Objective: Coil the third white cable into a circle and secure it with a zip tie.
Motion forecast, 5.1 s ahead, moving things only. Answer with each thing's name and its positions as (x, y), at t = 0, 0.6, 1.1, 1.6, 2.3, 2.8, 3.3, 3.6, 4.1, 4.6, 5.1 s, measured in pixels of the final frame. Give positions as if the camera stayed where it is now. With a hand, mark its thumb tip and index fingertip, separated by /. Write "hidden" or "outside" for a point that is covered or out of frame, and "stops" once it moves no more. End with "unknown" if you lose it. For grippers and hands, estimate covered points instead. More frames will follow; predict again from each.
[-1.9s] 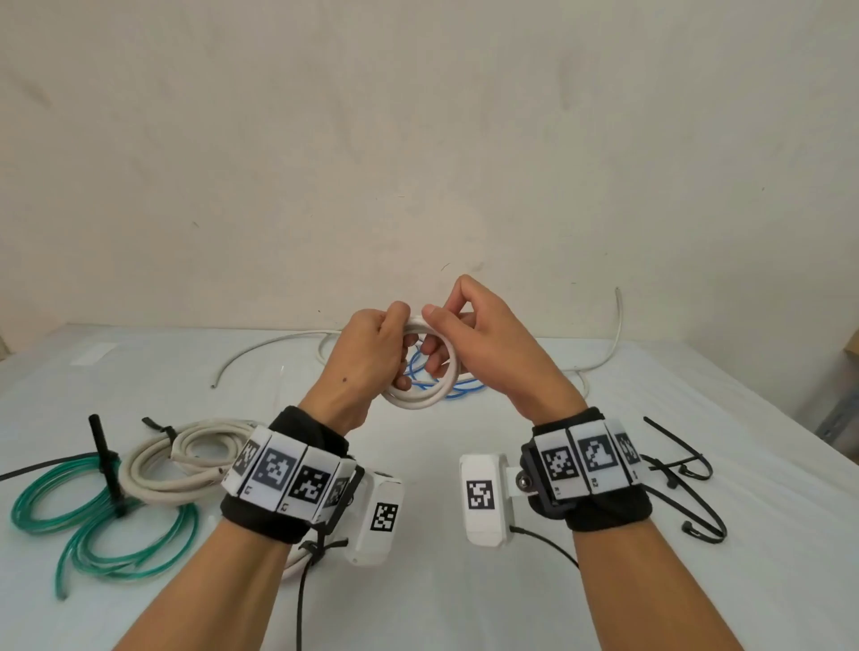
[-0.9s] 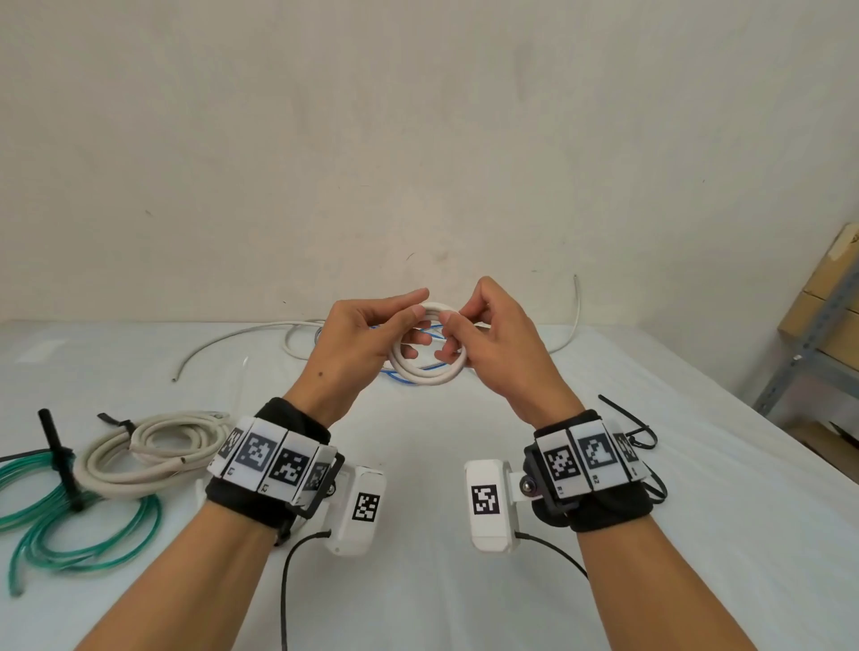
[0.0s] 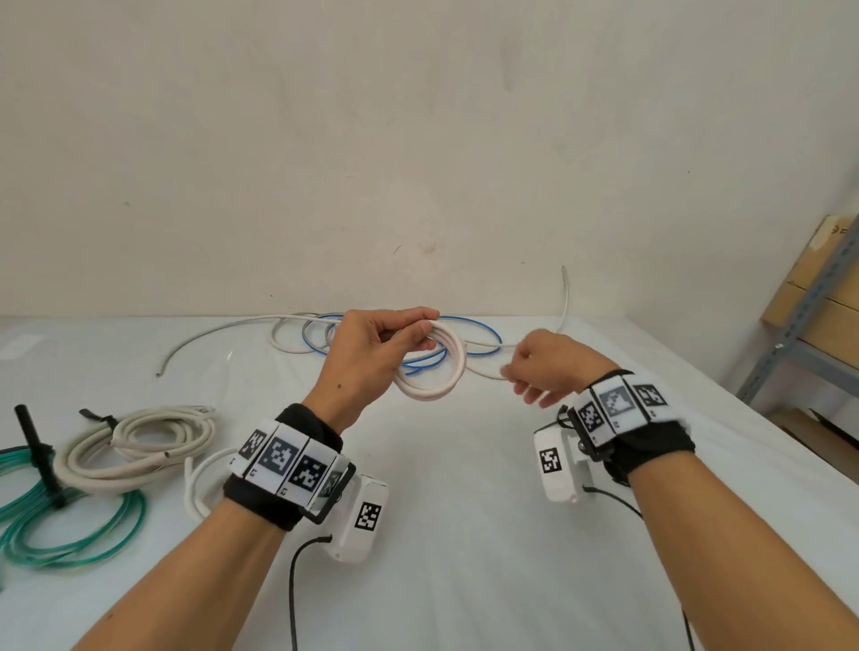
small coiled white cable: (431, 361) (427, 364) (419, 348) (424, 354) (425, 354) (409, 345) (412, 343) (412, 347) (409, 353) (415, 355) (414, 362)
black zip tie: hidden (551, 402) (482, 305) (452, 309) (438, 318) (419, 305) (413, 307) (410, 311) (405, 315) (403, 320) (395, 330)
left hand: (422, 327)/(432, 316) (418, 331)/(429, 322) (409, 315)/(421, 305) (418, 315)/(432, 307) (417, 315)/(432, 307) (398, 303)/(413, 296) (400, 308)/(417, 298) (385, 318)/(417, 300) (399, 308)/(397, 291) (392, 308)/(395, 296) (394, 317)/(393, 308)
right hand: (504, 367)/(514, 382) (539, 349)/(521, 352) (483, 268)/(485, 275) (455, 283)/(460, 286) (452, 313)/(444, 325) (420, 314)/(416, 303) (420, 309)/(416, 301) (425, 312)/(417, 303) (422, 310)/(413, 304) (426, 312)/(408, 305) (422, 316)/(405, 307)

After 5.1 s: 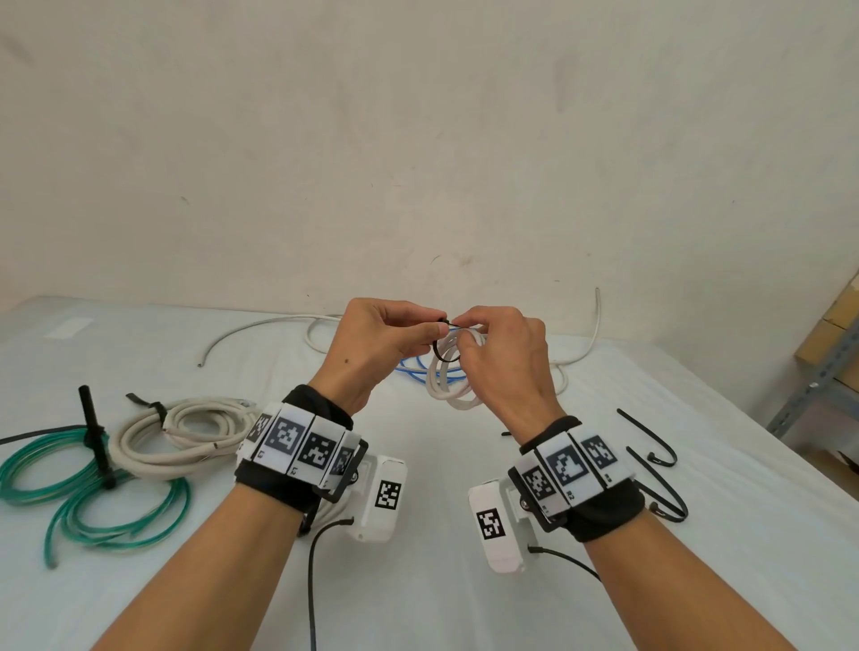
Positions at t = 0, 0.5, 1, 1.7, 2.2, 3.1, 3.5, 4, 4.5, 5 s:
small coiled white cable: (458, 373) (442, 377) (444, 381) (446, 390) (447, 378) (445, 392) (442, 390) (452, 362) (443, 363) (429, 361)
black zip tie: (442, 341) (432, 344) (439, 338) (433, 336) (443, 329) (435, 336) (438, 334) (465, 295) (448, 308) (445, 310)
left hand: (444, 328)/(442, 319) (435, 316)/(435, 316) (433, 309)/(430, 308) (409, 294)/(401, 308) (441, 319)/(437, 322) (434, 327)/(427, 332) (433, 321)/(427, 327) (445, 331)/(454, 346) (431, 297)/(442, 311) (427, 319)/(450, 314)
right hand: (469, 329)/(452, 318) (448, 332)/(433, 322) (446, 340)/(435, 335) (450, 348)/(424, 342) (455, 333)/(431, 332) (440, 338)/(436, 343) (438, 339)/(437, 348) (461, 307)/(458, 311) (446, 302)/(447, 309) (438, 305)/(441, 309)

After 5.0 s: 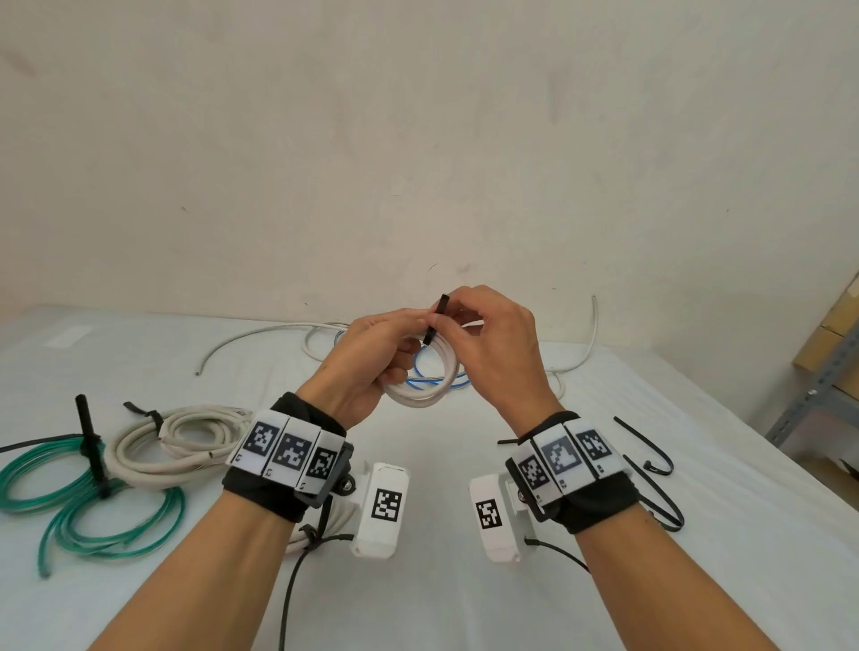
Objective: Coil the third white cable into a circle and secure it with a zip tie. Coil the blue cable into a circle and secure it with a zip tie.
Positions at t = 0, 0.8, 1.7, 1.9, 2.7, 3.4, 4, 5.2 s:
small coiled white cable: (421, 370) (409, 376) (407, 379) (393, 434) (349, 426) stops
black zip tie: (435, 321) (418, 305) (431, 344) (410, 410) (352, 400) stops
blue cable: (342, 340) (342, 340) (342, 340) (342, 340) (397, 355) (407, 282) (463, 285) (476, 337)
left hand: (422, 328)/(444, 322) (429, 342)/(437, 330) (371, 319)/(372, 329) (341, 321)/(349, 336) (342, 327)/(347, 342) (392, 210)/(400, 220) (414, 195)/(438, 211) (464, 270)/(435, 283)
right hand: (432, 314)/(435, 318) (427, 315)/(438, 334) (428, 368)/(430, 379) (408, 406)/(413, 405) (449, 394)/(438, 383) (417, 287)/(414, 289) (493, 286)/(486, 278) (483, 277)/(478, 262)

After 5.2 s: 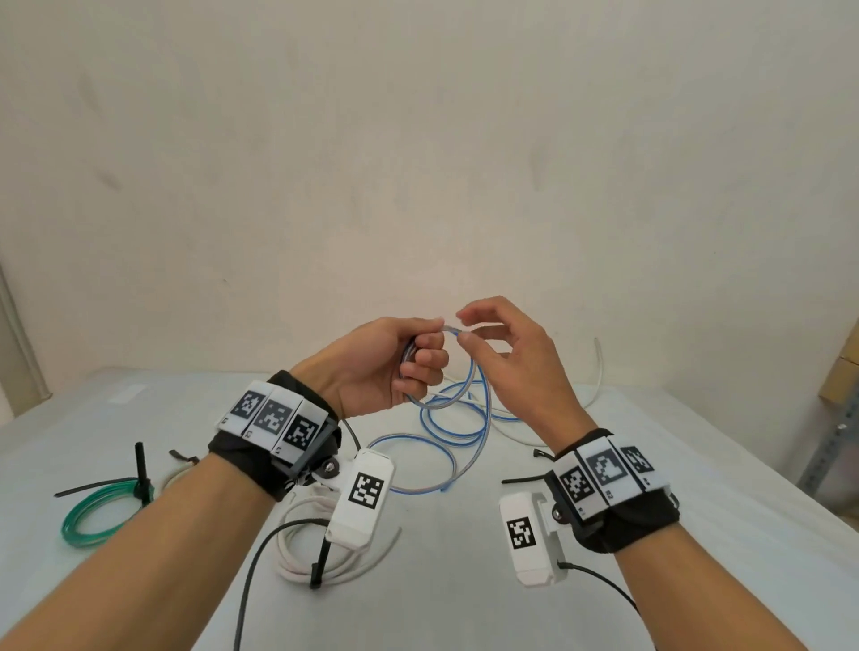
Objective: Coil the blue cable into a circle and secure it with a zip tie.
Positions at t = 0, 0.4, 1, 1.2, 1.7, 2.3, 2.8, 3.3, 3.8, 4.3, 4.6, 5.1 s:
blue cable: (454, 383) (439, 375) (411, 386) (412, 388) (404, 384) (412, 390) (403, 379) (412, 384) (416, 383) (402, 387) (383, 370) (398, 363)
left hand: (447, 327)/(422, 339) (424, 324)/(449, 331) (410, 339)/(397, 361) (411, 342)/(394, 365) (407, 351)/(395, 365) (412, 340)/(398, 366) (402, 354)/(403, 356) (423, 368)/(435, 365) (414, 361)/(424, 368) (359, 313)/(362, 318) (355, 319)/(359, 322) (395, 332)/(404, 329)
right hand: (466, 331)/(460, 319) (456, 325)/(439, 322) (439, 341)/(434, 340) (448, 339)/(443, 341) (448, 338)/(443, 343) (459, 338)/(457, 345) (442, 348)/(433, 347) (451, 343)/(438, 344) (452, 343)/(441, 343) (410, 391)/(401, 374) (404, 392)/(404, 385) (429, 384)/(411, 373)

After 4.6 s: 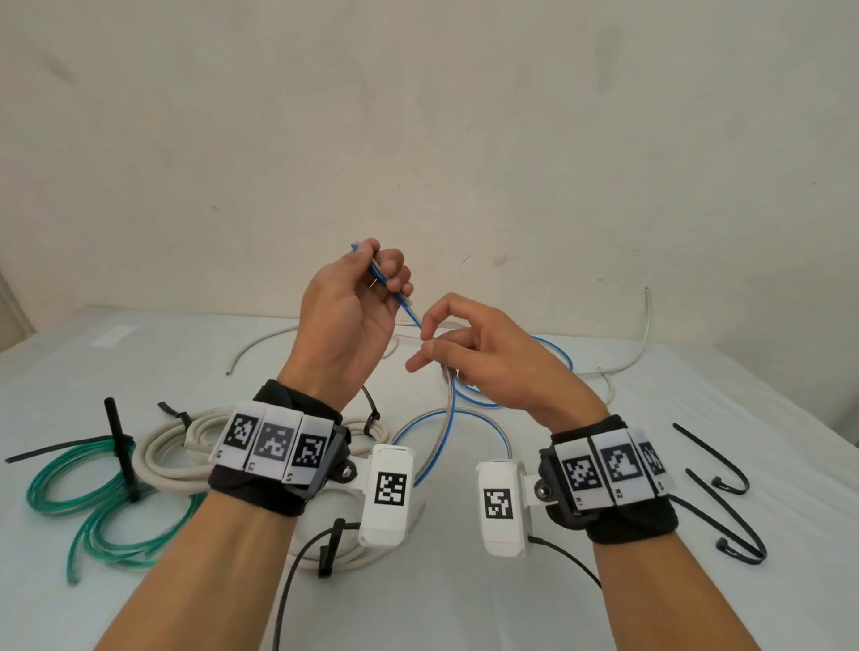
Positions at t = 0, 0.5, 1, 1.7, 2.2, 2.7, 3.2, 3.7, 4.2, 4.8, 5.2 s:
blue cable: (413, 319) (433, 310) (433, 314) (419, 307) (439, 336) (448, 356) (461, 347) (480, 342) (460, 320) (456, 305) (433, 316)
left hand: (370, 251)/(376, 255) (423, 269)/(434, 266) (442, 286)/(463, 289) (425, 295)/(449, 293) (442, 299)/(446, 304) (447, 306)/(452, 332) (432, 273)/(434, 304) (462, 299)/(456, 334) (441, 279)/(429, 315) (434, 264)/(442, 294) (410, 267)/(403, 300)
right hand: (431, 346)/(432, 337) (463, 337)/(441, 323) (439, 345)/(450, 326) (441, 326)/(477, 319) (459, 318)/(434, 290) (453, 328)/(448, 354) (464, 288)/(469, 335) (481, 288)/(487, 318) (481, 271)/(485, 302) (490, 256)/(491, 294) (458, 273)/(457, 309)

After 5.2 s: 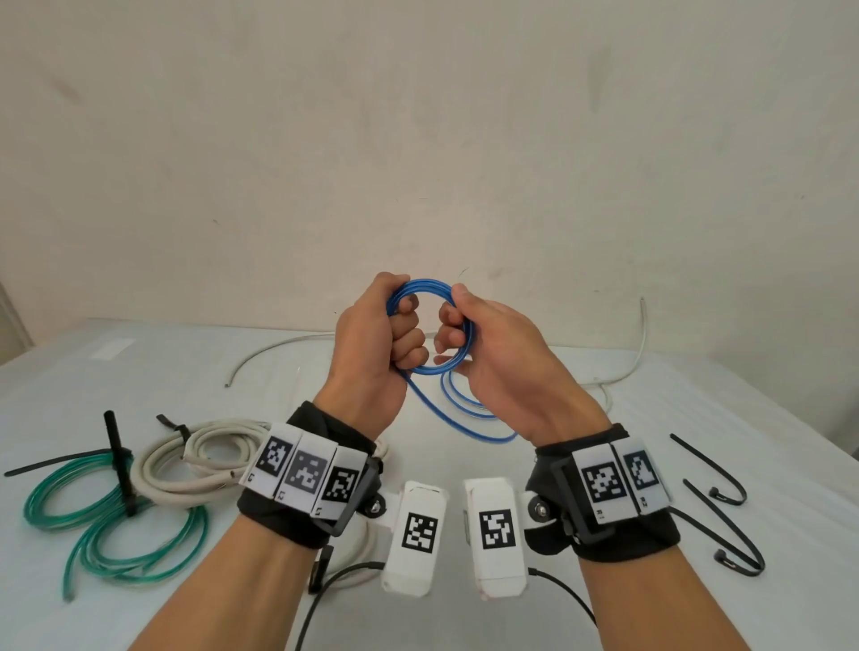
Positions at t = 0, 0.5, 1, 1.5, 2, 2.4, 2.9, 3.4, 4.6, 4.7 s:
blue cable: (429, 329) (413, 318) (429, 322) (419, 334) (430, 359) (438, 373) (464, 353) (452, 366) (437, 358) (436, 360)
left hand: (408, 280)/(400, 313) (378, 273)/(386, 305) (396, 290)/(403, 311) (398, 300)/(395, 320) (422, 313)/(414, 335) (422, 325)/(420, 337) (433, 321)/(451, 342) (434, 309)/(454, 344) (419, 308)/(418, 337) (421, 310)/(420, 340)
right hand: (454, 286)/(454, 322) (434, 309)/(432, 382) (470, 322)/(457, 337) (463, 320)/(455, 323) (457, 323)/(436, 338) (456, 324)/(439, 345) (480, 304)/(472, 335) (462, 312)/(463, 344) (455, 304)/(430, 334) (449, 296)/(435, 339)

